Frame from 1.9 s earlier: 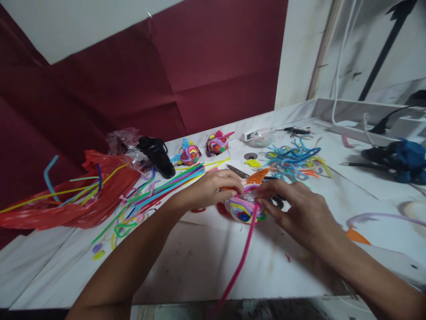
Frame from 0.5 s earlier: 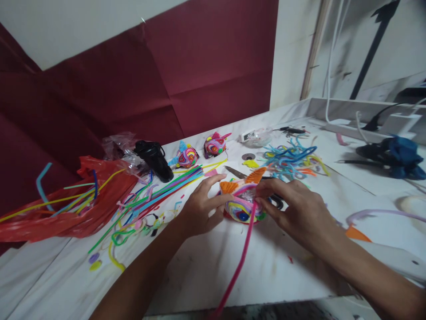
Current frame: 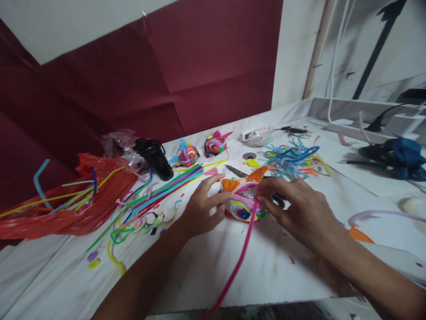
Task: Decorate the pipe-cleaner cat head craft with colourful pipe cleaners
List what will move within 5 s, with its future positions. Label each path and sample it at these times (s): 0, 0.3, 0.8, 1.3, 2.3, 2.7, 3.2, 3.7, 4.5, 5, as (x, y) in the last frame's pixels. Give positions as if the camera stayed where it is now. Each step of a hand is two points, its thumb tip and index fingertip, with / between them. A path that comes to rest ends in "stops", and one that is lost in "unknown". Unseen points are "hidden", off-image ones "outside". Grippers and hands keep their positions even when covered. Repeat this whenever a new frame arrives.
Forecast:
long pink pipe cleaner: (245, 246) (244, 244) (244, 243) (242, 240) (225, 243) (224, 242) (222, 237) (222, 234) (217, 177) (223, 167)
left hand: (221, 204)/(234, 196) (221, 205)/(232, 195) (215, 209)/(219, 206) (219, 210)/(227, 203) (250, 212)/(254, 209) (250, 211)/(252, 209) (248, 208)/(251, 207) (247, 206)/(250, 208) (244, 186)/(219, 153) (244, 185)/(231, 162)
right hand: (263, 193)/(260, 193) (264, 193)/(260, 192) (261, 191)/(258, 190) (260, 189)/(257, 189) (264, 191)/(257, 191) (267, 199)/(256, 203) (263, 203)/(251, 201) stops

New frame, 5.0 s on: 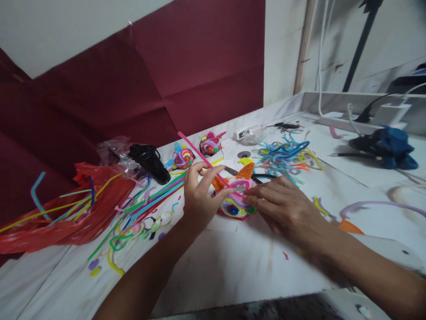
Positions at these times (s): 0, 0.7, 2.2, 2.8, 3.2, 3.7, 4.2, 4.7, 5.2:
long pink pipe cleaner: (213, 169) (217, 181) (236, 184) (201, 169) (212, 179) stops
left hand: (235, 186)/(221, 164) (236, 188)/(230, 192) (236, 191)/(231, 195) (231, 193)/(230, 196) (229, 204)/(231, 202) (229, 204)/(231, 203) (229, 204)/(231, 199) stops
right hand: (254, 203)/(244, 204) (259, 197)/(249, 198) (258, 202)/(244, 205) (256, 204)/(244, 205) (256, 203)/(244, 205) (255, 203)/(243, 207) (257, 203)/(243, 206) (265, 194)/(249, 194) (259, 196)/(242, 192)

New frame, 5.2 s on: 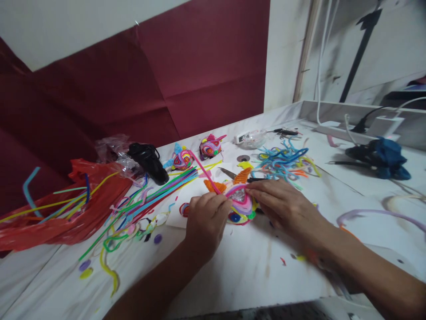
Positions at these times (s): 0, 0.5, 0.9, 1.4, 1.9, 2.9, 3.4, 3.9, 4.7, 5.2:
left hand: (231, 208)/(234, 204) (230, 209)/(234, 205) (228, 206)/(232, 202) (222, 203)/(226, 200) (221, 203)/(224, 200) (221, 210)/(235, 207) (231, 216)/(237, 207) stops
right hand: (259, 200)/(242, 195) (261, 192)/(245, 193) (258, 188)/(242, 192) (259, 192)/(240, 193) (259, 193)/(239, 194) (258, 198)/(238, 196) stops

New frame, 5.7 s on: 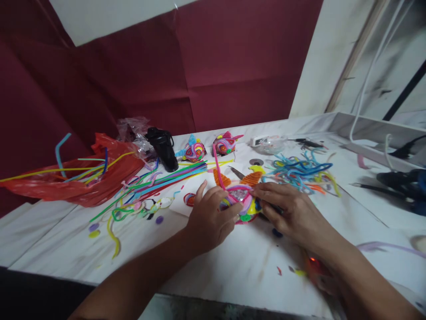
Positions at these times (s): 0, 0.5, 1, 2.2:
left hand: (232, 215)/(241, 207) (233, 215)/(242, 206) (233, 215)/(243, 207) (233, 206)/(237, 195)
right hand: (264, 201)/(247, 194) (266, 200)/(248, 191) (267, 200)/(249, 196) (284, 196)/(267, 186)

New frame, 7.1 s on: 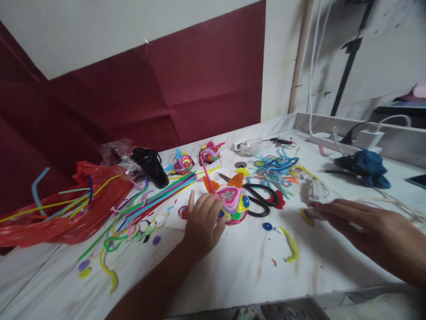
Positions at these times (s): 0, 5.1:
long pink pipe cleaner: (210, 184) (229, 194)
left hand: (223, 215)/(224, 203) (228, 220)/(231, 210)

